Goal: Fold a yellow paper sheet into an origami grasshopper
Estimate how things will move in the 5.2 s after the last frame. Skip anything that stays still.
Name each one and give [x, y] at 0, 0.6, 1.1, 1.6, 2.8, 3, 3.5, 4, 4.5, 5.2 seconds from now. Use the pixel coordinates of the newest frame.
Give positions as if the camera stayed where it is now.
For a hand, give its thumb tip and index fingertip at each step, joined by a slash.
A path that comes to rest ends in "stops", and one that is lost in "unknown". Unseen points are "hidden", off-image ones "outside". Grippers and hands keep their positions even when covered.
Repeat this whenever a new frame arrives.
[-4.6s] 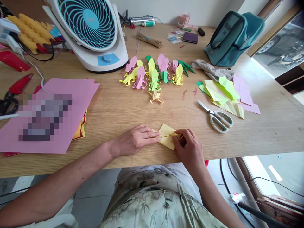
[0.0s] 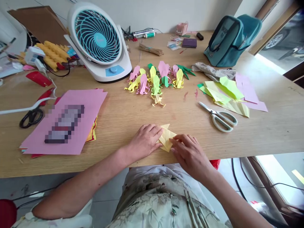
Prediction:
folded yellow paper: [167, 138] [164, 141] [164, 140] [163, 139] [166, 106] [162, 115] [160, 115] [160, 107] [160, 112] [158, 118]
left hand: [162, 145]/[163, 132] [159, 145]/[162, 134] [153, 148]/[161, 137] [153, 140]/[160, 135] [168, 108]/[163, 105] [165, 111]/[162, 109] [162, 108]/[159, 110] [167, 116]/[164, 114] [159, 105]/[155, 116] [152, 103]/[147, 114]
right hand: [172, 149]/[168, 142] [168, 136]/[160, 130] [169, 134]/[163, 130] [169, 135]/[162, 130] [169, 104]/[173, 111] [164, 111]/[169, 115] [158, 124]/[166, 130] [159, 121]/[164, 129] [159, 124]/[165, 130] [156, 130]/[166, 132]

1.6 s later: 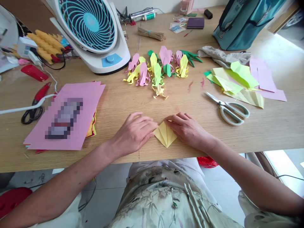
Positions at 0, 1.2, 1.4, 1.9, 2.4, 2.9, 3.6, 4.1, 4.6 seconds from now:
folded yellow paper: [165, 134] [168, 98] [164, 108] [161, 108] [161, 99] [161, 104] [159, 111] [160, 114] [159, 114]
left hand: [154, 135]/[161, 130] [170, 100]/[164, 97] [167, 103]/[163, 101] [163, 100]/[160, 102] [169, 109]/[166, 106] [159, 97]/[156, 110] [152, 95]/[147, 107] stops
right hand: [171, 129]/[164, 124] [171, 95]/[176, 104] [165, 103]/[171, 108] [159, 118]/[168, 124] [160, 114]/[166, 123] [160, 118]/[167, 124] [157, 125]/[168, 126] [157, 122]/[169, 127] [156, 125]/[164, 131]

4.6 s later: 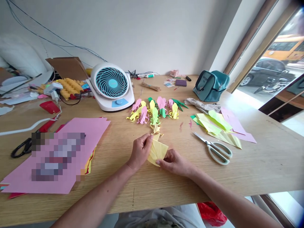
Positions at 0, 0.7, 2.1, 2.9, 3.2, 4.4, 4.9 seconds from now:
right hand: [155, 164]/[162, 170] [155, 163]/[165, 166] [156, 161]/[166, 164] stops

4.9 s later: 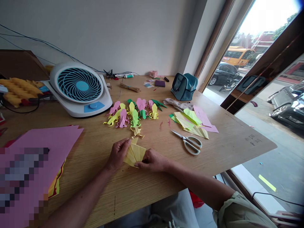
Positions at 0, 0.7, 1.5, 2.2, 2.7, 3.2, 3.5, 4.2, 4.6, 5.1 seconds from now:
folded yellow paper: [135, 155] [136, 153] [137, 165] [141, 164] stops
left hand: [130, 141]/[126, 150] [139, 145]/[134, 148] [143, 149]/[137, 155] [135, 174]/[141, 167] [139, 186]/[144, 170] [143, 190]/[143, 172] [142, 181]/[143, 171] [147, 184]/[142, 166] [142, 187]/[139, 164] [147, 201]/[143, 169]
right hand: [137, 167]/[148, 165] [136, 165]/[146, 165] [142, 157]/[148, 161] [145, 158]/[139, 158] [143, 163]/[139, 162] [144, 163]/[138, 161] [143, 163]/[138, 160] [145, 162]/[136, 152] stops

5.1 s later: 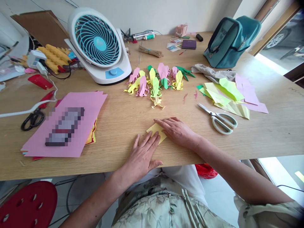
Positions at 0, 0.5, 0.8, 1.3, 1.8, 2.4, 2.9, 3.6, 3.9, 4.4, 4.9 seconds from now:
left hand: [164, 162]/[161, 137] [166, 167]/[164, 139] [166, 168]/[165, 138] [166, 170]/[165, 138] [165, 169]/[165, 140] [163, 164]/[164, 139] [166, 148]/[166, 132] [161, 115]/[162, 121] [155, 110]/[157, 114] [158, 113]/[161, 116] [157, 112]/[159, 115]
right hand: [163, 130]/[154, 121] [168, 127]/[157, 120] [164, 140]/[157, 125] [165, 143]/[158, 127] [164, 144]/[158, 126] [165, 148]/[157, 128] [168, 137]/[161, 121] [173, 119]/[168, 120] [174, 118]/[169, 120] [174, 117]/[169, 119] [176, 116]/[171, 117]

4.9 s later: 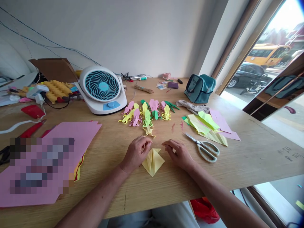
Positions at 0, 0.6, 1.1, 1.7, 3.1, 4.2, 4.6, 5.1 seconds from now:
folded yellow paper: [153, 161] [155, 161] [155, 153] [156, 150] [155, 153] [157, 152] stops
left hand: [150, 142]/[152, 145] [154, 149]/[151, 149] [159, 148]/[152, 150] [156, 142]/[152, 147] [153, 139]/[149, 147] [160, 147]/[158, 147] [162, 152]/[161, 148] [162, 153]/[161, 149]
right hand: [167, 146]/[163, 147] [168, 144]/[164, 145] [166, 145]/[163, 145] [155, 163]/[161, 171] [157, 170]/[164, 172] [161, 150]/[161, 151] [162, 149]/[167, 150] [164, 145]/[168, 151]

